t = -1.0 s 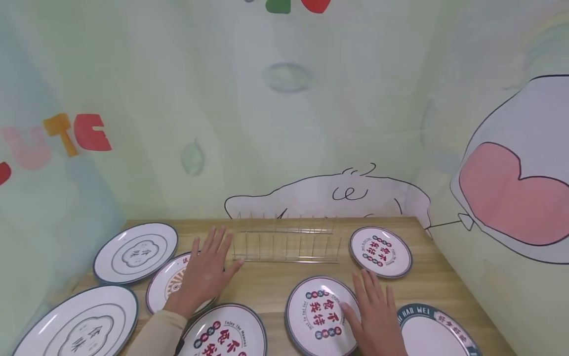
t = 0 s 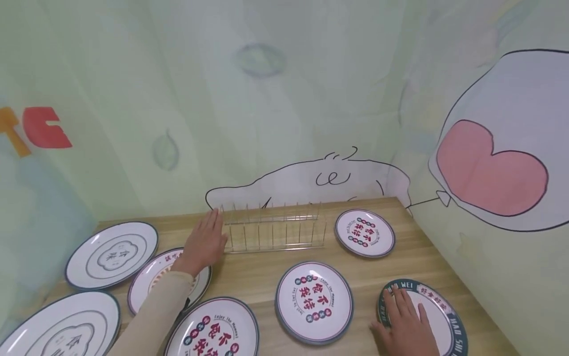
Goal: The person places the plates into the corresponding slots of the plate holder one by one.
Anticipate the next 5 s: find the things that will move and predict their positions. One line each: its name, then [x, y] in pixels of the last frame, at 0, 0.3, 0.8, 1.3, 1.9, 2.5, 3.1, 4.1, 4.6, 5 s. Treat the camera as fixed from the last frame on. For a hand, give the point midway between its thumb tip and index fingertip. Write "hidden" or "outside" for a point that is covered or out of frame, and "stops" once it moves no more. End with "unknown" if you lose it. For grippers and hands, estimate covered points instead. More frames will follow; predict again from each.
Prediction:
white plate with dark green lettered rim: [426, 318] [426, 318] [426, 318] [420, 319] [419, 314] [392, 281] [395, 280] [290, 268] [245, 267] [226, 256]
right hand: [363, 305] [364, 315] [364, 313] [373, 319] [384, 307] [390, 287] [400, 279] [319, 250] [271, 245] [250, 241]

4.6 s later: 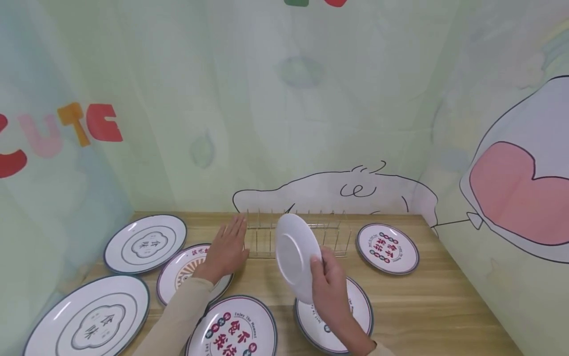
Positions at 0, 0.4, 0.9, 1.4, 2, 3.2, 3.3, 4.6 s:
white plate with dark green lettered rim: [299, 258] [279, 249] [265, 239] [259, 231] [256, 222] [255, 215] [255, 214] [250, 219]
left hand: [238, 232] [235, 235] [233, 235] [233, 236] [234, 236] [235, 235] [234, 235] [234, 221]
right hand: [298, 249] [277, 243] [263, 232] [254, 224] [248, 216] [246, 208] [245, 208] [240, 208]

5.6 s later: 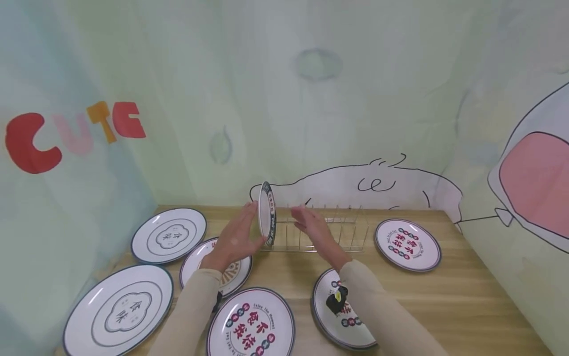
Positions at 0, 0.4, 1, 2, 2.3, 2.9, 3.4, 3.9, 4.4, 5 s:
white plate with red characters: [349, 309] [349, 309] [348, 307] [351, 299] [340, 293] [332, 284] [322, 271] [305, 254] [293, 229] [285, 219]
right hand: [286, 207] [322, 219] [342, 278] [344, 316] [338, 312] [328, 298] [318, 292] [301, 271] [287, 236] [273, 221]

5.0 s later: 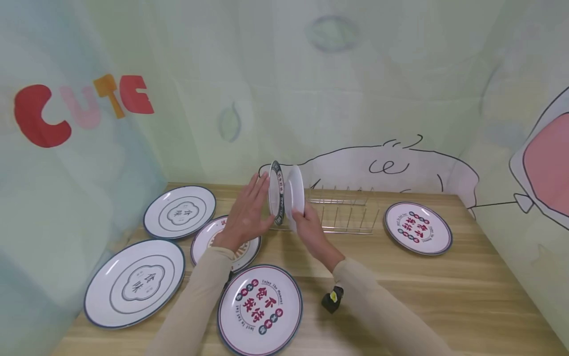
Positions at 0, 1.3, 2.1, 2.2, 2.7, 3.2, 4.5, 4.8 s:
white plate with red characters: [295, 199] [287, 191] stops
right hand: [283, 201] [271, 193] [272, 196] [276, 198] [337, 213] [406, 233] [399, 237] [401, 243]

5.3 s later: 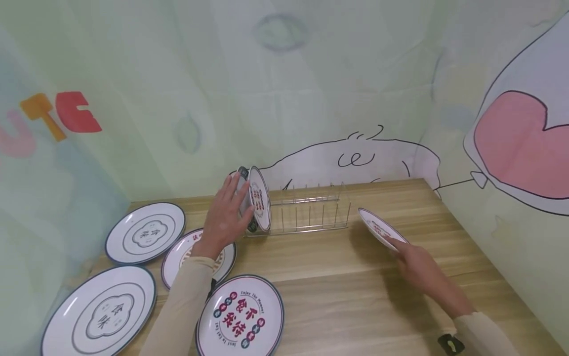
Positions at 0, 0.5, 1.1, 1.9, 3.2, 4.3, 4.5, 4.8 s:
white plate with red characters: [384, 231] [352, 252] [315, 252] [289, 231] [276, 200] [271, 196] stops
right hand: [375, 244] [348, 268] [310, 268] [282, 241] [263, 209] [255, 198] stops

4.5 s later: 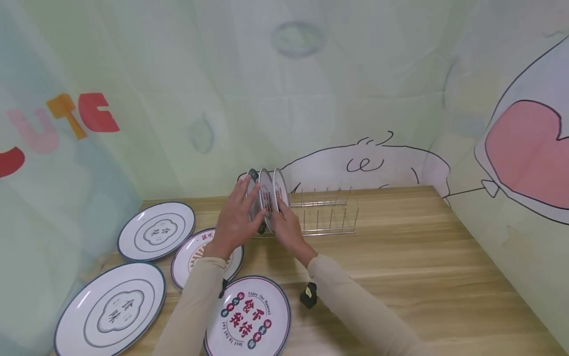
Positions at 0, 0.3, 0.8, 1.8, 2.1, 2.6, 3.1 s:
left hand: [252, 197] [252, 196] [251, 196] [251, 196] [251, 196] [226, 206] [156, 233]
right hand: [265, 200] [264, 200] [296, 197] [343, 204] stops

